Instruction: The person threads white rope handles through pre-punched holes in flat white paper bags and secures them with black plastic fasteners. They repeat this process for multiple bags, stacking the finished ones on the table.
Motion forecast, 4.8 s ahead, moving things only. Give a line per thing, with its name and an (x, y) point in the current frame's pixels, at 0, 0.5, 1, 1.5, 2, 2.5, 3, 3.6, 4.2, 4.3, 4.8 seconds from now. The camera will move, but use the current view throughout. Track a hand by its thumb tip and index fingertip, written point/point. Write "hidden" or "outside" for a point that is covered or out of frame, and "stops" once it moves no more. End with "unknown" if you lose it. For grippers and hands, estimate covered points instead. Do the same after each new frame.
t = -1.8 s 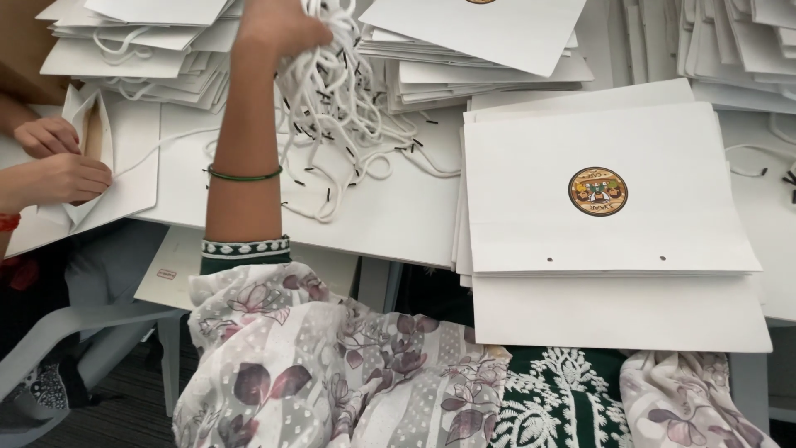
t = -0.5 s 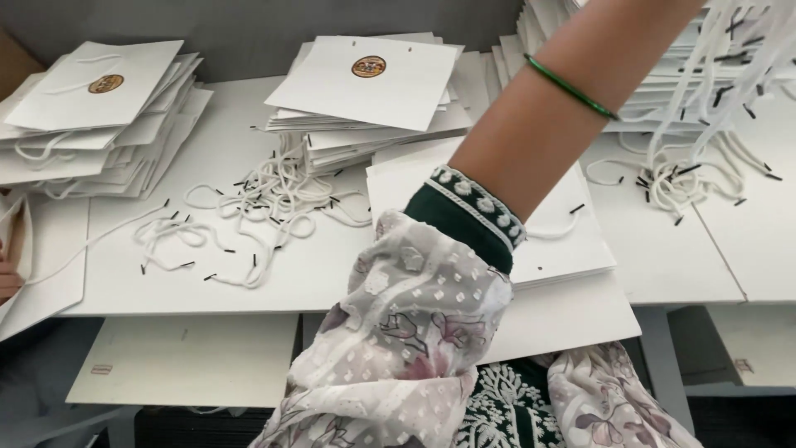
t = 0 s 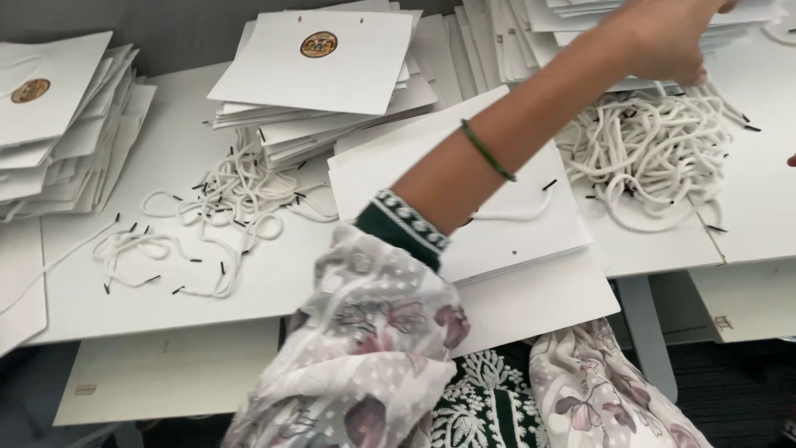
small bunch of white rope handles: (234, 205) (234, 205) (217, 243) (219, 279) (246, 255) (240, 257) (237, 183) (217, 224) (249, 204) (268, 197) (468, 71)
white rope handle with black tips: (512, 215) (512, 215) (512, 215) (512, 215) (512, 215) (512, 215) (512, 215) (512, 215) (512, 215) (512, 215) (511, 233)
white rope handle with black tips: hidden hidden hidden hidden (378, 302) (378, 302) (373, 300) (282, 236) (290, 191) (281, 179) hidden
left hand: (698, 79)/(726, 5) (246, 214)/(225, 138) (183, 311)/(119, 247) (256, 309)/(221, 220) (284, 272)/(266, 236) (227, 250)/(226, 230) (310, 317)/(319, 295) (245, 200)/(237, 200) (294, 164)/(272, 125) (291, 169)/(266, 132) (406, 241)/(406, 222)

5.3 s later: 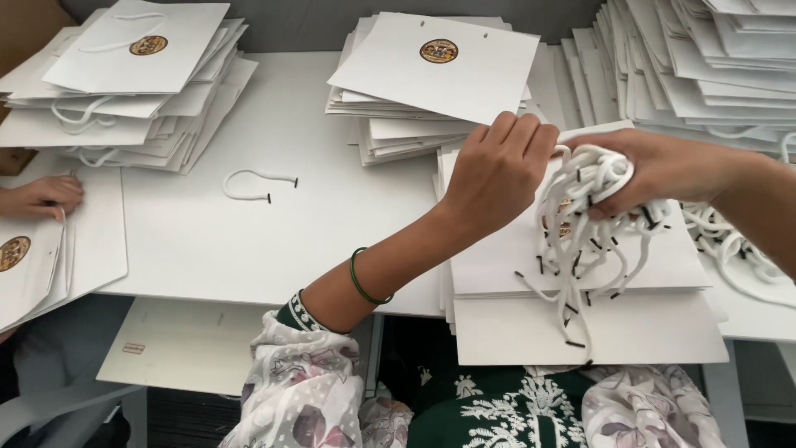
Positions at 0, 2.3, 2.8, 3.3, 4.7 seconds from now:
white paper bag with round logo: (572, 224) (572, 224) (572, 224) (572, 224) (559, 204)
white rope handle with black tips: hidden (729, 163) hidden hidden (576, 191)
left hand: (535, 152)/(534, 146) (501, 288)/(494, 217) (497, 301)/(498, 226) (505, 292)/(504, 227) (505, 256)/(508, 256)
right hand: (601, 216)/(555, 160) (730, 175)/(761, 164) unknown

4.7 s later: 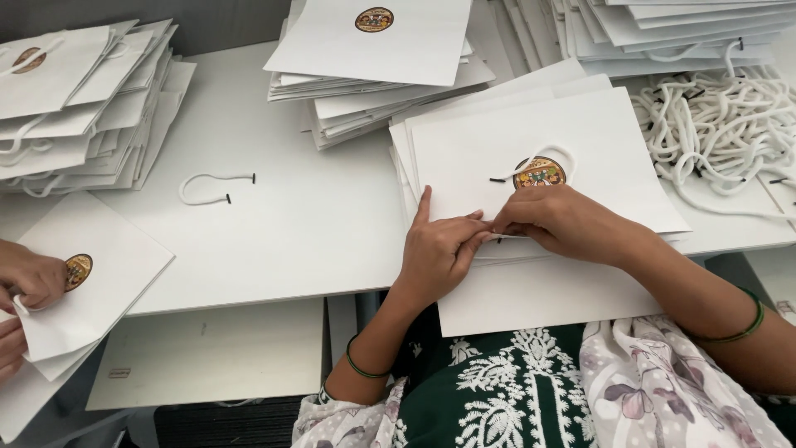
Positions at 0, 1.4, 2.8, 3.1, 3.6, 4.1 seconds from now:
white rope handle with black tips: (553, 152) (524, 166) (614, 198) (671, 188) (664, 174) (569, 204)
right hand: (517, 232)/(498, 226) (542, 205)/(544, 222) (694, 203)/(690, 189) (739, 178)/(758, 173) (758, 130)/(741, 122) (620, 211)/(604, 205)

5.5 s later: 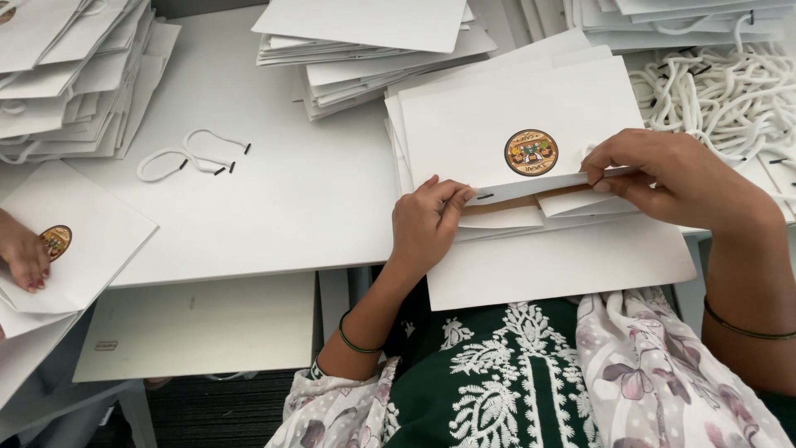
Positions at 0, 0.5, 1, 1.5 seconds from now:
white paper bag with round logo: (526, 139) (524, 135) (505, 144) (506, 143)
white rope handle with black tips: (587, 159) (576, 161) (563, 162) (559, 157)
left hand: (468, 185)/(469, 195) (468, 186)/(467, 196) (461, 193)/(461, 206) (536, 223)/(493, 194)
right hand: (602, 183)/(591, 169) (611, 163)/(598, 140) (553, 219)/(557, 132) (538, 188)/(566, 131)

